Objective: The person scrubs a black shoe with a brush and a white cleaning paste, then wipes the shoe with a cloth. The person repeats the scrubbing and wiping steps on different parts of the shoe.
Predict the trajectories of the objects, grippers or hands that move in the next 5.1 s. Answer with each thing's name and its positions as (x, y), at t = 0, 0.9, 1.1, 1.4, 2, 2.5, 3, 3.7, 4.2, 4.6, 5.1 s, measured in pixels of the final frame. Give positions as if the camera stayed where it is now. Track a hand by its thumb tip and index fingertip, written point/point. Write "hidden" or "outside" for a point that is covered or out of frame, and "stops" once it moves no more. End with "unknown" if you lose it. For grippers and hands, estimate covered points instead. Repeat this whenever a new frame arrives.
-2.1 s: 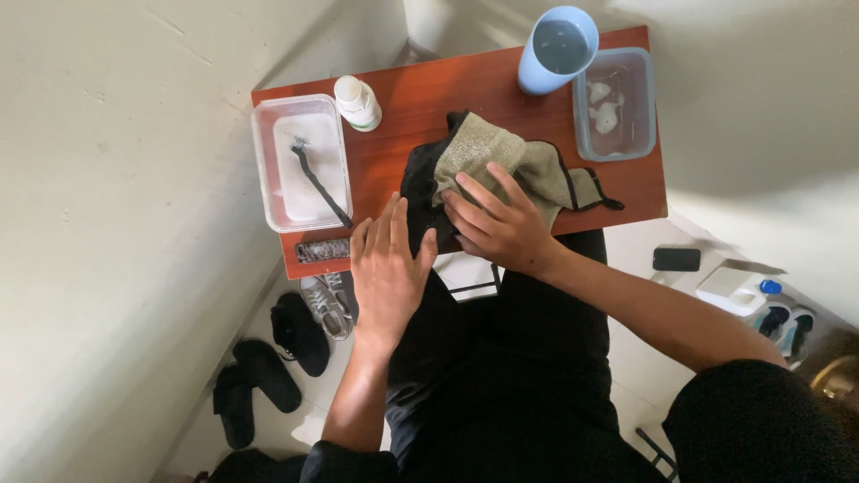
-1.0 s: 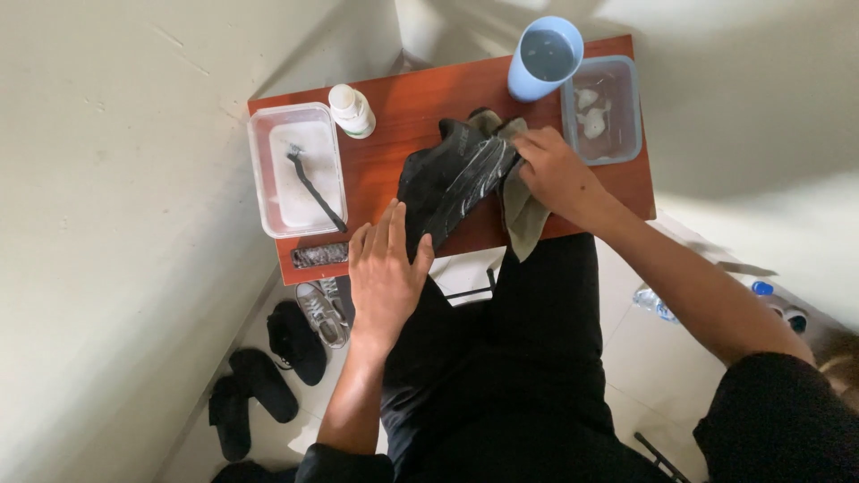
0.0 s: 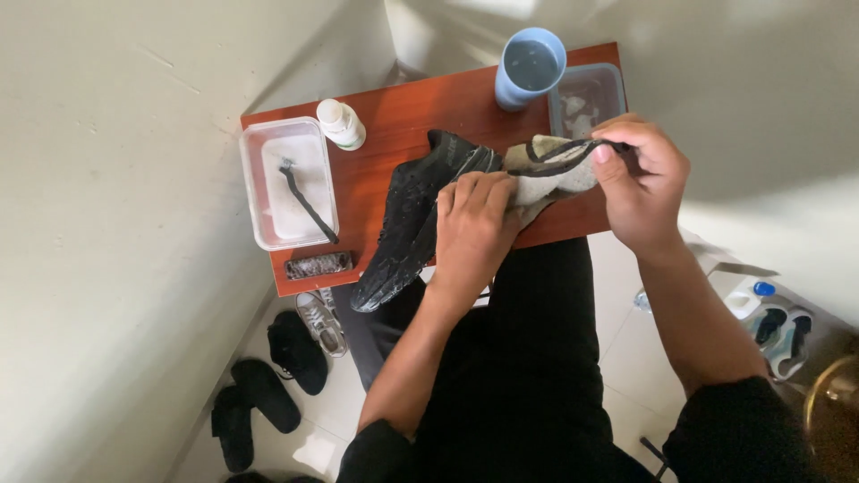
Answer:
beige cloth with black trim: (548, 172) (519, 204) (506, 192) (495, 200) (499, 196) (503, 172) (518, 186) (549, 201) (518, 219) (521, 226) (488, 174)
left hand: (521, 209)/(513, 184) (462, 237)/(440, 206) (446, 253)/(409, 209) (442, 258)/(419, 205) (444, 256)/(421, 205) (447, 257)/(425, 206) (446, 256)/(423, 208) (509, 244)/(501, 236) (523, 241)/(517, 232) (510, 256)/(499, 234) (435, 276)/(401, 242)
right hand: (600, 143)/(597, 138) (533, 167)/(518, 150) (517, 147)/(513, 132) (480, 140)/(486, 152) (499, 172)/(484, 171) (495, 169)/(482, 159) (476, 222)/(473, 224) (591, 161)/(585, 155) (535, 263)/(535, 230) (547, 233)/(554, 243) (497, 154)/(478, 155)

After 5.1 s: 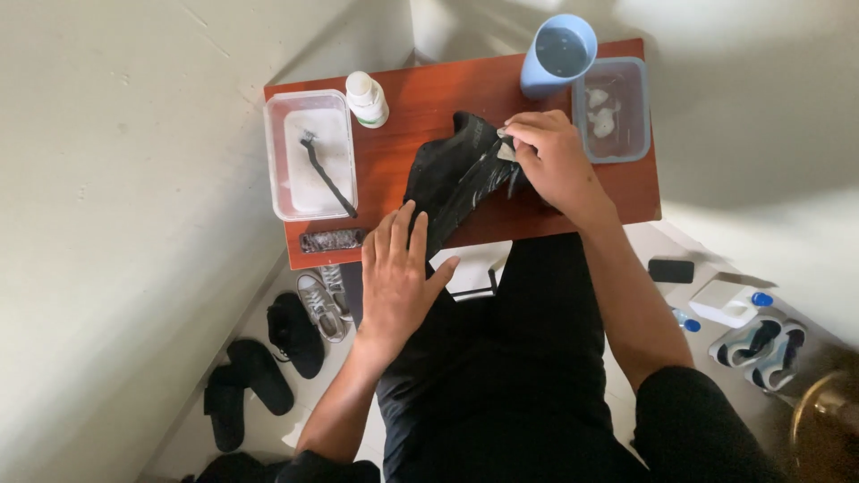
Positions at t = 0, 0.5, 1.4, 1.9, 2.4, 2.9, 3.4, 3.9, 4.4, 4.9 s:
beige cloth with black trim: (513, 158) (533, 153) (530, 181) (543, 172) (517, 167) (534, 175) (533, 163) (514, 193) (532, 180) (549, 171)
left hand: (455, 255)/(424, 218) (451, 245)/(430, 211) (449, 244)/(432, 212) (448, 244)/(433, 213) (448, 243)/(435, 212) (450, 242)/(434, 212) (450, 243)/(435, 212) (448, 247)/(432, 215) (448, 243)/(431, 214) (509, 248)/(501, 228)
right hand: (524, 138)/(505, 138) (497, 171)/(475, 168) (525, 220)/(528, 190) (561, 159)/(564, 165) (491, 199)/(494, 203) (544, 153)/(529, 145) (512, 177)/(497, 172) (509, 148)/(500, 144) (490, 153)/(484, 152) (582, 130)/(579, 124)

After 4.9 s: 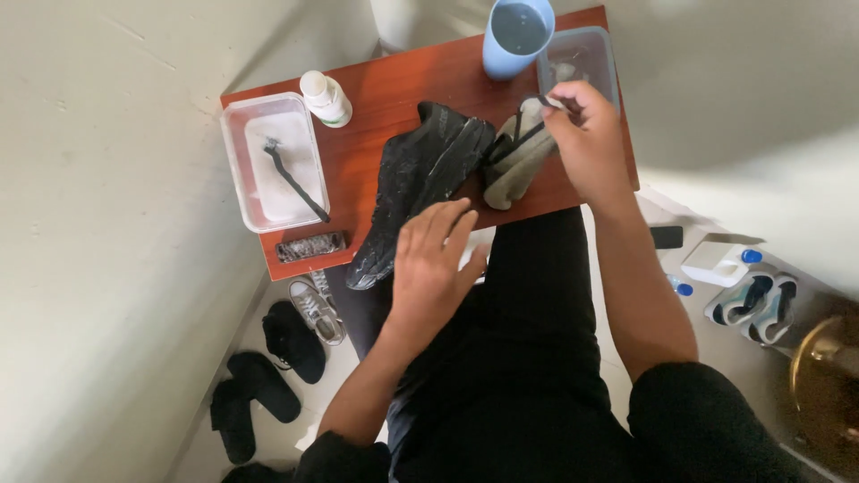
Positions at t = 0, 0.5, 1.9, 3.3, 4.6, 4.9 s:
beige cloth with black trim: (518, 153) (553, 147) (500, 152) (510, 145) (524, 154) (515, 149)
left hand: (484, 236)/(473, 217) (556, 210)/(504, 161) (422, 234)/(406, 207) (422, 234)/(408, 209) (444, 231)/(430, 203) (453, 230)/(437, 206)
right hand: (546, 107)/(542, 101) (598, 114)/(617, 112) (475, 119)/(471, 116) (465, 161)/(441, 157) (546, 125)/(563, 107) (506, 145)/(517, 117)

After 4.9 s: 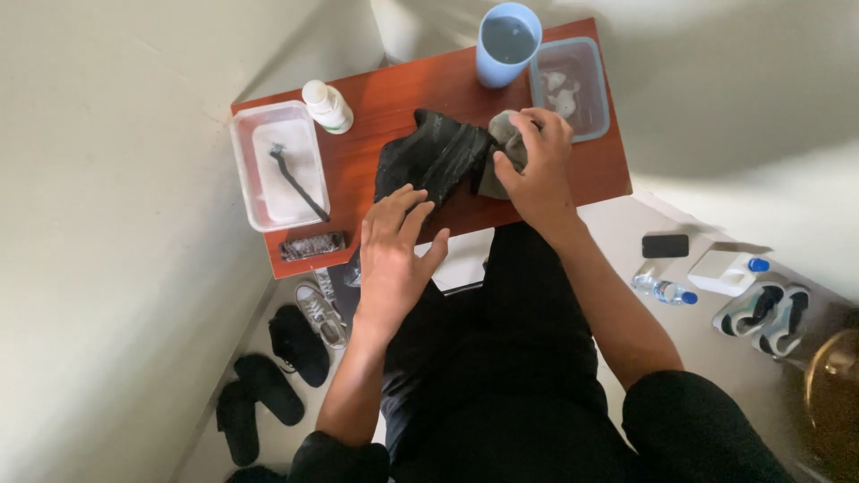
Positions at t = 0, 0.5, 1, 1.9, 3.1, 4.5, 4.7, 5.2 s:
beige cloth with black trim: (507, 153) (517, 132) stops
black long-handled brush: hidden (263, 201) (279, 161) (330, 153) (337, 138) (611, 87) (597, 89) (602, 91)
left hand: (446, 229)/(431, 206) (280, 228)/(191, 230) (292, 227)/(282, 217) (299, 228)/(288, 224) (293, 226)/(290, 222) (571, 173)/(570, 141) (566, 175)/(566, 143) (566, 178)/(566, 147)
right hand: (498, 149)/(509, 123) (319, 201)/(303, 187) (317, 164)/(304, 151) (377, 143)/(365, 142) (379, 138)/(355, 129) (611, 124)/(610, 102) (603, 125)/(600, 105) (615, 118)/(606, 103)

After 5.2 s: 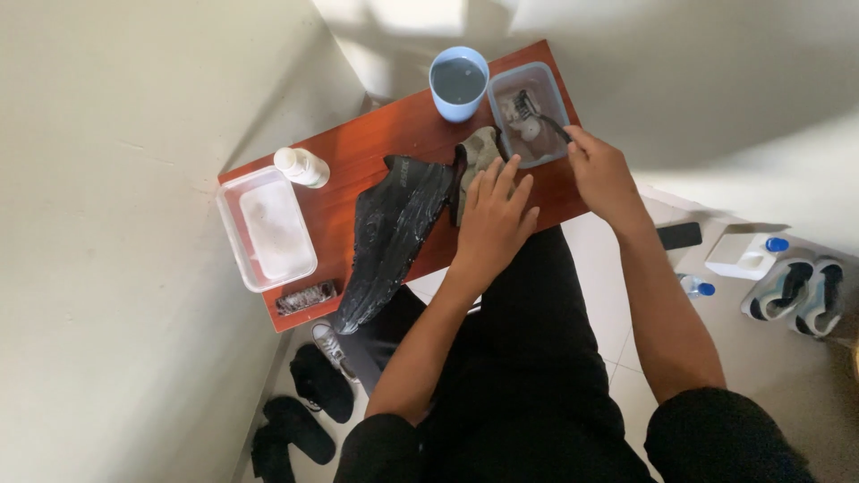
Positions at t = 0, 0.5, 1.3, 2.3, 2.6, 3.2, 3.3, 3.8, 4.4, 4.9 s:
black sneaker: (392, 236) (387, 230) (442, 245) (455, 238) (434, 232) (425, 259) (424, 269) (419, 310) (444, 333) (460, 342)
black long-handled brush: (550, 123) (546, 157) (534, 226) (553, 234) (493, 233) (490, 226) (478, 253) (470, 274) (508, 293) (524, 291)
left hand: (534, 207)/(528, 178) (449, 225)/(409, 169) (472, 275)/(438, 244) (502, 269)/(448, 231) (494, 268)/(393, 233) (432, 337)/(405, 298) (432, 346)/(411, 303) (451, 363)/(398, 316) (485, 376)/(419, 352) (501, 381)/(436, 383)
right hand: (573, 142)/(565, 127) (553, 187)/(537, 168) (509, 229)/(554, 225) (508, 246)/(574, 231) (475, 287)/(480, 198) (466, 261)/(456, 217) (458, 283)/(440, 239) (489, 285)/(468, 260) (497, 293)/(510, 291) (504, 291)/(532, 294)

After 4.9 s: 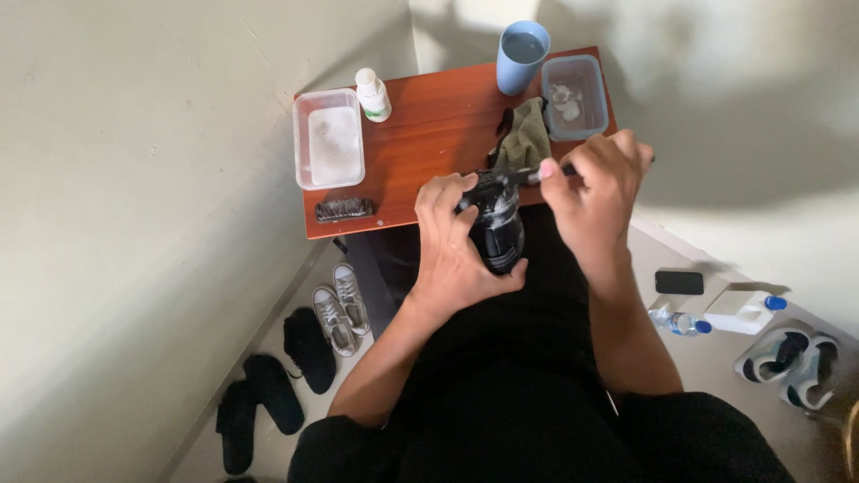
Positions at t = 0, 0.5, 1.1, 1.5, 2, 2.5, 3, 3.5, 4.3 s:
black sneaker: (494, 217) (477, 187) (493, 197) (496, 202) (501, 204) (495, 196) (491, 192) (489, 200) (510, 182)
black long-handled brush: (561, 170) (531, 168) (560, 171) (575, 156) (574, 180) (579, 160) (555, 183) (539, 172) (570, 180)
left hand: (524, 253)/(479, 208) (517, 215)/(465, 179) (530, 233)/(471, 177) (535, 244)/(480, 190) (542, 250)/(485, 196) (535, 234)/(480, 168) (533, 231)/(470, 160) (525, 247)/(470, 173) (547, 215)/(497, 148)
right hand: (546, 160)/(565, 183) (531, 159)/(538, 183) (526, 161)/(564, 185) (539, 145)/(578, 173) (523, 175)/(564, 196) (557, 148)/(584, 178) (534, 172)/(558, 194) (540, 153)/(555, 189) (539, 172)/(567, 193)

